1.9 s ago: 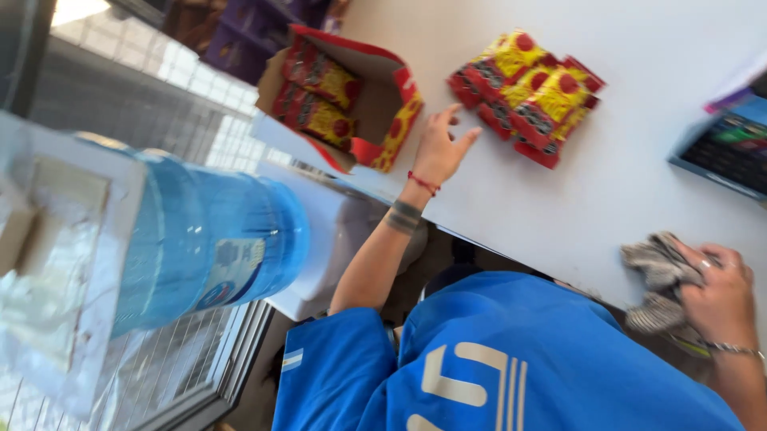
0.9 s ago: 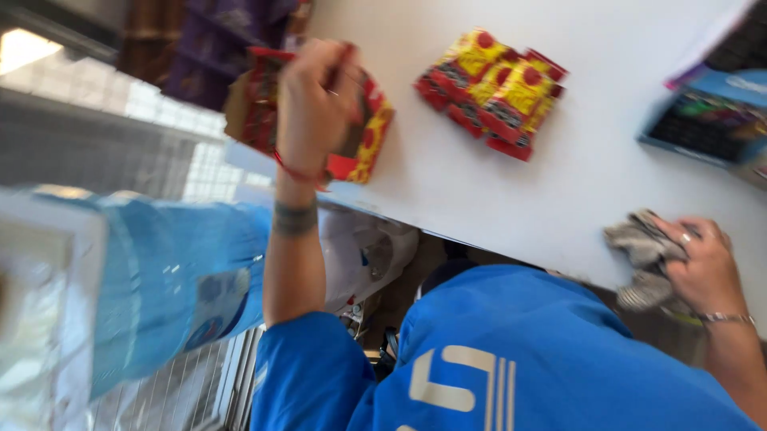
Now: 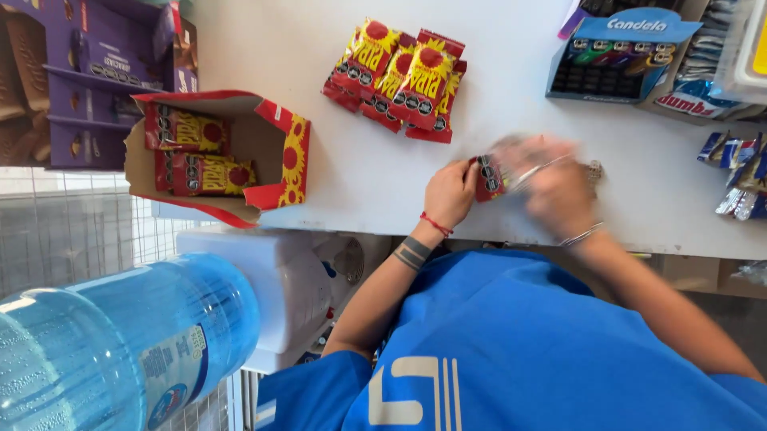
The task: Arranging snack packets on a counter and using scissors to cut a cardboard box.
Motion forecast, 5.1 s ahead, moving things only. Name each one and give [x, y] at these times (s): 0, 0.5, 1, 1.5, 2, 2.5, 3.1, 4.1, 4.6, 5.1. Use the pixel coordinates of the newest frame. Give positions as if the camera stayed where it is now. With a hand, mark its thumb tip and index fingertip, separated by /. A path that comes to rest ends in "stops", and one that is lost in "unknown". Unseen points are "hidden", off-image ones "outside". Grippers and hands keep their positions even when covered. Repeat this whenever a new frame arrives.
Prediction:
grey knitted cloth: [545, 174] [561, 196] [573, 167] [616, 182] [485, 152] [493, 144] [540, 159] [541, 153] [550, 160] [643, 160]
red and yellow Pipas packet: [501, 171] [509, 161] [506, 161] [489, 143] [464, 172] [475, 170] [451, 175] [378, 51] stops
red and yellow Pipas packet: [192, 131] [192, 131] [192, 131] [192, 131] [192, 131] [192, 131] [192, 131] [199, 131] [189, 127] [526, 148]
left hand: [479, 163]/[473, 179] [475, 164]/[468, 178] [475, 166]/[466, 179] [473, 174]/[488, 174] [466, 194]/[458, 200] [465, 195]/[456, 200] [422, 147]/[426, 148] [167, 143]/[174, 130] [200, 142]/[192, 154] [490, 152]/[488, 157]
right hand: [530, 174]/[493, 157] [514, 205]/[486, 196] [566, 175]/[541, 146] [642, 181]/[623, 139] [498, 152]/[468, 135] [513, 146]/[485, 119] [564, 157]/[545, 126] [560, 146]/[547, 112] [571, 148]/[557, 115] [666, 156]/[668, 125]

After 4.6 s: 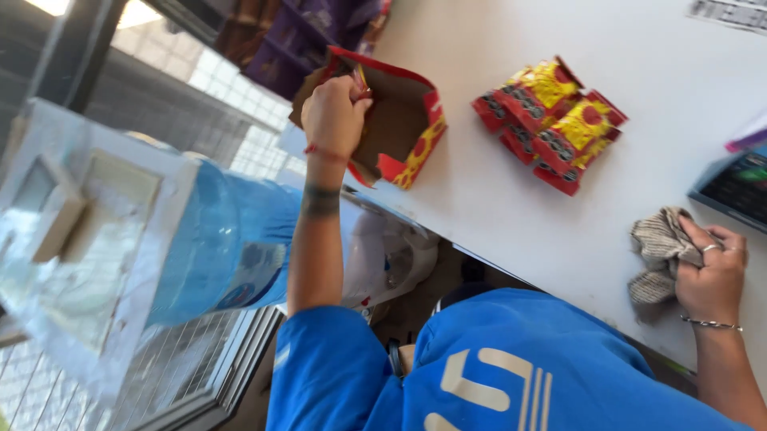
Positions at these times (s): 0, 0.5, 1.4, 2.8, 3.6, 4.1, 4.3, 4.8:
grey knitted cloth: [659, 257] outside [697, 287] [627, 228] [659, 248] [656, 244] [656, 247] [737, 275]
red and yellow Pipas packet: [360, 86] [646, 234] [628, 235] [583, 244] [558, 109] stops
red and yellow Pipas packet: hidden [349, 91] [349, 91] [349, 91] [349, 91] [348, 93] [356, 96] [571, 178]
left hand: [368, 101]/[359, 107] [608, 221]/[603, 225] [585, 224]/[581, 227] [560, 261]/[571, 259] [533, 140]/[505, 119] [321, 96]/[317, 68] [343, 80]/[333, 80] [560, 160]/[553, 166]
right hand: [688, 255]/[687, 219] outside [702, 317]/[678, 276] [652, 249]/[636, 210] [692, 264]/[687, 223] [681, 257]/[680, 216] [686, 260]/[683, 221] outside

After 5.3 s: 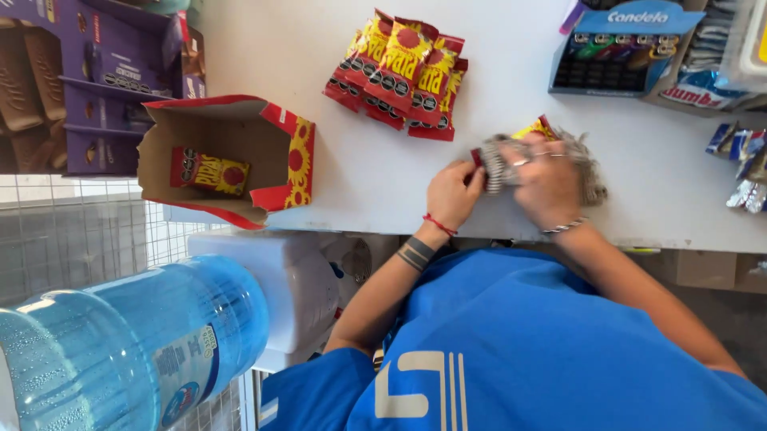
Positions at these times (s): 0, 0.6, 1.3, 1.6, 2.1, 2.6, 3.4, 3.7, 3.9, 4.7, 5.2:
grey knitted cloth: [539, 165] [556, 186] [581, 170] [574, 156] [536, 181] [561, 174] [575, 169] [569, 169] [566, 167] [613, 172] [520, 168]
red and yellow Pipas packet: [521, 141] [526, 155] [514, 161] [518, 161] [506, 200] [508, 198] [426, 85] stops
red and yellow Pipas packet: [211, 172] [211, 172] [211, 172] [211, 172] [211, 172] [211, 172] [211, 172] [217, 177] [220, 179] [456, 138] [509, 138]
left hand: [481, 170]/[477, 177] [486, 171]/[482, 178] [485, 166]/[477, 181] [482, 165]/[472, 181] [483, 210]/[485, 208] [473, 221]/[472, 203] [415, 128]/[398, 126] [191, 126]/[188, 134] [191, 152]/[206, 144] [425, 143]/[422, 140] [473, 172]/[475, 171]
right hand: [529, 170]/[503, 151] [544, 206]/[506, 190] [551, 191]/[538, 171] [603, 175]/[586, 141] [548, 197]/[516, 176] [587, 195]/[559, 158] [600, 190]/[584, 150] [596, 188]/[583, 147] [591, 186]/[580, 145] [645, 177]/[634, 135] [509, 174]/[479, 151]

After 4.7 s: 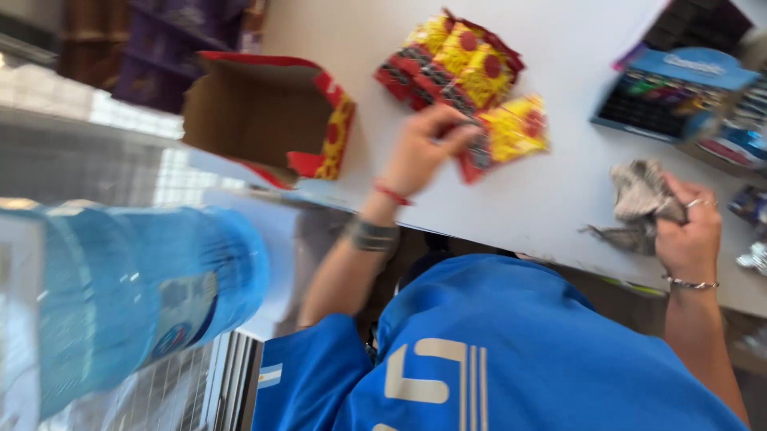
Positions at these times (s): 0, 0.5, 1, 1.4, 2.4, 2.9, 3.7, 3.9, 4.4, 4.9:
grey knitted cloth: [639, 206] [552, 182] [560, 192] [566, 160] [555, 199] [601, 204] [630, 229] [631, 231] [627, 231] [636, 229]
red Pipas cardboard box: [270, 117] [270, 117] [270, 117] [270, 117] [270, 117] [270, 117] [270, 117] [270, 117] [264, 119] [425, 112]
red and yellow Pipas packet: [503, 135] [541, 158] [537, 163] [525, 178] [541, 164] [540, 181] outside [417, 8] stops
left hand: [475, 134]/[471, 130] [501, 181]/[502, 181] [494, 172]/[497, 173] [499, 171]/[497, 173] [496, 196]/[489, 198] [515, 213]/[502, 188] outside outside/[372, 12] [255, 157]/[248, 157] [354, 187]/[355, 196]
right hand: [669, 216]/[667, 175] [538, 188]/[514, 159] [528, 213]/[505, 195] [580, 192]/[562, 154] [526, 193]/[508, 166] [628, 210]/[611, 185] [659, 243]/[661, 199] [660, 241]/[667, 196] [653, 238]/[657, 194] [627, 145]/[592, 52]

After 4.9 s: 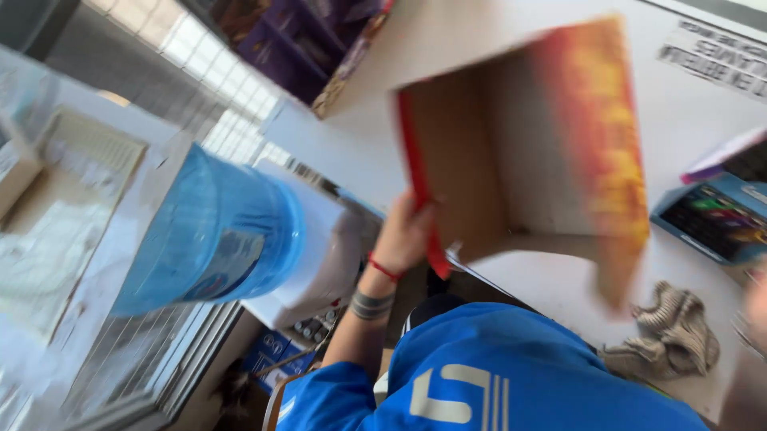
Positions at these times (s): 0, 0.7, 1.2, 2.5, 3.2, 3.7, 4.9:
red Pipas cardboard box: [527, 162] outside outside outside outside outside outside
left hand: [437, 205]/[435, 213] [747, 400]/[726, 399] outside outside outside outside outside
right hand: [753, 250]/[731, 162] outside outside outside outside outside outside

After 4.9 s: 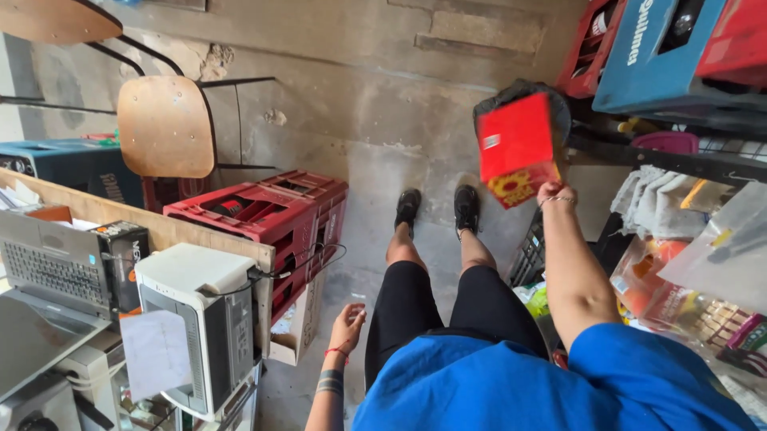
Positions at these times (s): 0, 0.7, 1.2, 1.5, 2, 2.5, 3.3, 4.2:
red Pipas cardboard box: [519, 148] [552, 118] [447, 139] [241, 325] outside outside outside outside
left hand: [365, 312]/[366, 306] [367, 311]/[367, 304] [368, 331]/[369, 322] [318, 402]/[320, 388] outside outside outside outside
right hand: [564, 181]/[564, 178] [573, 169]/[574, 167] [466, 241]/[469, 231] [327, 409]/[317, 401] outside outside outside outside

